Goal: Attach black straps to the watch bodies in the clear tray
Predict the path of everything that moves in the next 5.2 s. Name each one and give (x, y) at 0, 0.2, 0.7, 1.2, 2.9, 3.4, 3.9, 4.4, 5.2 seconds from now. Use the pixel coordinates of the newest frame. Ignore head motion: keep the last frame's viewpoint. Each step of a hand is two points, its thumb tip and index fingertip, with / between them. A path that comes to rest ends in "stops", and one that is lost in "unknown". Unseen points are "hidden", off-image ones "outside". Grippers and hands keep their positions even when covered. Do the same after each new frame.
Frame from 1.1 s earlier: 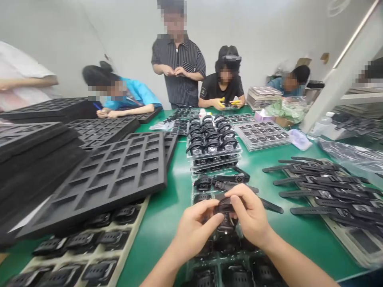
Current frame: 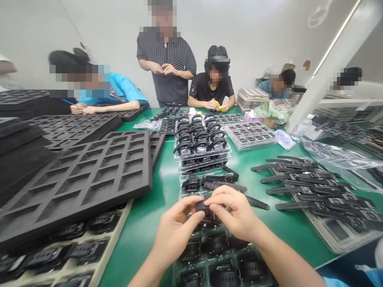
black smartwatch with strap: (205, 210) (207, 214) (206, 215) (210, 212) (215, 211) (215, 217) (222, 218) (217, 214) (207, 207)
left hand: (203, 212)/(203, 201) (205, 216)/(207, 203) (205, 216)/(208, 204) (207, 216)/(207, 202) (205, 217)/(213, 210) (206, 221)/(211, 224) (208, 222)/(211, 228) (203, 218)/(204, 229) (181, 201)/(187, 203)
right hand: (212, 204)/(202, 205) (213, 204)/(203, 206) (211, 208)/(201, 210) (213, 203)/(210, 198) unknown

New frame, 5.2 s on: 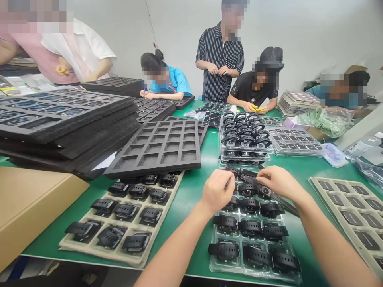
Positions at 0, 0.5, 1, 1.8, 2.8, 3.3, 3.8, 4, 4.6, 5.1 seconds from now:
black smartwatch with strap: (265, 191) (266, 192) (264, 193) (258, 186) (259, 198) (257, 199) (257, 198) (257, 199) (254, 197) (256, 203)
left hand: (232, 178)/(236, 181) (236, 182)/(241, 187) (238, 184)/(242, 188) (227, 166)/(233, 176) (255, 198)/(256, 193) (252, 188)/(251, 185) (258, 192)/(257, 185) (259, 193)/(257, 185) (258, 195)/(257, 185) (266, 201)/(259, 193)
right hand: (256, 180)/(255, 184) (265, 194)/(269, 192) (271, 188)/(281, 191) (291, 208)/(261, 176) (258, 188)/(258, 189) (274, 190)/(258, 184) (259, 184)/(258, 200) (259, 184)/(258, 200) (255, 186)/(254, 201) (260, 187)/(252, 191)

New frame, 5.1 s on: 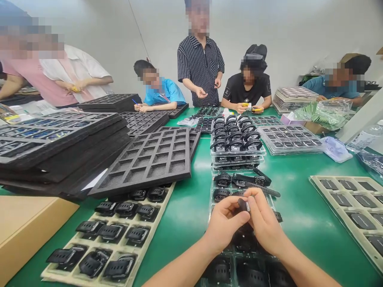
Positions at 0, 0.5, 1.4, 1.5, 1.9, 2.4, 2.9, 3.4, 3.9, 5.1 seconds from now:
black smartwatch with strap: (245, 215) (247, 226) (250, 228) (250, 230) (250, 230) (250, 230) (246, 206) (247, 206) (241, 204) (242, 205)
left hand: (253, 214)/(248, 203) (249, 213)/(252, 218) (253, 222)/(256, 230) (253, 223)/(256, 231) (254, 224)/(256, 230) (253, 220)/(254, 218) (240, 208)/(247, 204) (241, 209)/(248, 205) (237, 199)/(238, 195) (240, 207)/(242, 194)
right hand: (249, 196)/(242, 201) (246, 201)/(246, 211) (261, 186)/(257, 191) (261, 186)/(258, 191) (261, 185)/(259, 190) (255, 188)/(252, 184) (247, 188)/(244, 195) (244, 191)/(244, 204) (239, 207)/(232, 188) (239, 201)/(239, 204)

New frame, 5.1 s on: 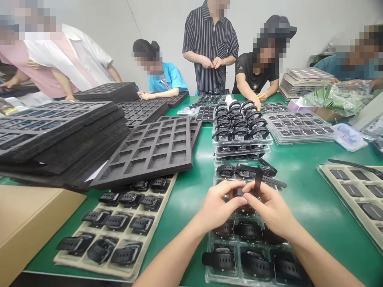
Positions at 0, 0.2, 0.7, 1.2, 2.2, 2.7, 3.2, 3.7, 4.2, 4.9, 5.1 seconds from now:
left hand: (244, 199)/(246, 186) (245, 197)/(246, 188) (245, 199)/(247, 189) (245, 200)/(247, 189) (245, 202)/(245, 192) (245, 198)/(245, 189) (243, 196)/(243, 189) (241, 196)/(245, 194) (240, 200)/(248, 197) (245, 191)/(241, 183) (245, 192)/(242, 184)
right hand: (244, 193)/(243, 196) (247, 190)/(248, 195) (251, 192)/(249, 174) (257, 188)/(251, 192) (247, 194)/(244, 199) (249, 192)/(244, 192) (247, 191)/(244, 192) (252, 181)/(247, 187) (245, 197)/(253, 194) (249, 191)/(248, 178) (252, 191)/(244, 183)

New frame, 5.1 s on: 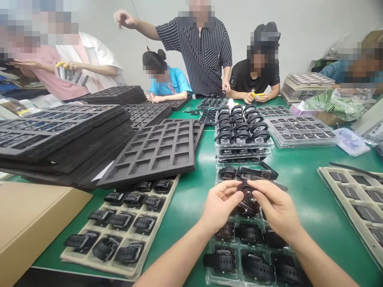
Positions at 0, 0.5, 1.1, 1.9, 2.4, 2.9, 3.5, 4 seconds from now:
black smartwatch with strap: (247, 197) (247, 200) (246, 197) (257, 198) (250, 193) (267, 190) stops
black smartwatch with strap: (267, 174) (267, 174) (267, 174) (267, 174) (267, 174) (267, 174) (275, 164) (241, 206)
right hand: (253, 193)/(246, 185) (254, 192)/(247, 193) (249, 189)/(242, 187) (243, 196)/(243, 189) (256, 186)/(252, 181) (266, 188)/(261, 183) (271, 166)/(274, 167) (244, 198)/(237, 202)

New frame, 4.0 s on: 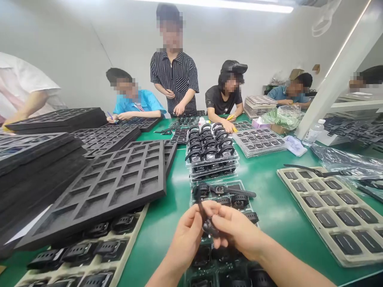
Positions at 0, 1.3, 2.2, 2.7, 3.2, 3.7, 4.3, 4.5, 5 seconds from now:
black smartwatch with strap: (209, 226) (220, 216) (218, 215) (217, 216) (216, 221) (215, 218) (216, 218) (216, 224) (224, 241)
left hand: (199, 209)/(211, 213) (218, 224)/(220, 210) (207, 212)/(214, 199) (214, 214)/(217, 198) (214, 217)/(222, 205) (211, 213)/(214, 206) (211, 215)/(213, 206) (219, 220)/(220, 211) (226, 227)/(232, 236)
right hand: (209, 217)/(207, 222) (217, 213)/(218, 215) (228, 204)/(225, 205) (220, 208)/(217, 212) (221, 212)/(216, 201) (220, 211)/(215, 212) (222, 211)/(216, 214) (222, 216)/(217, 214) (224, 205)/(228, 222)

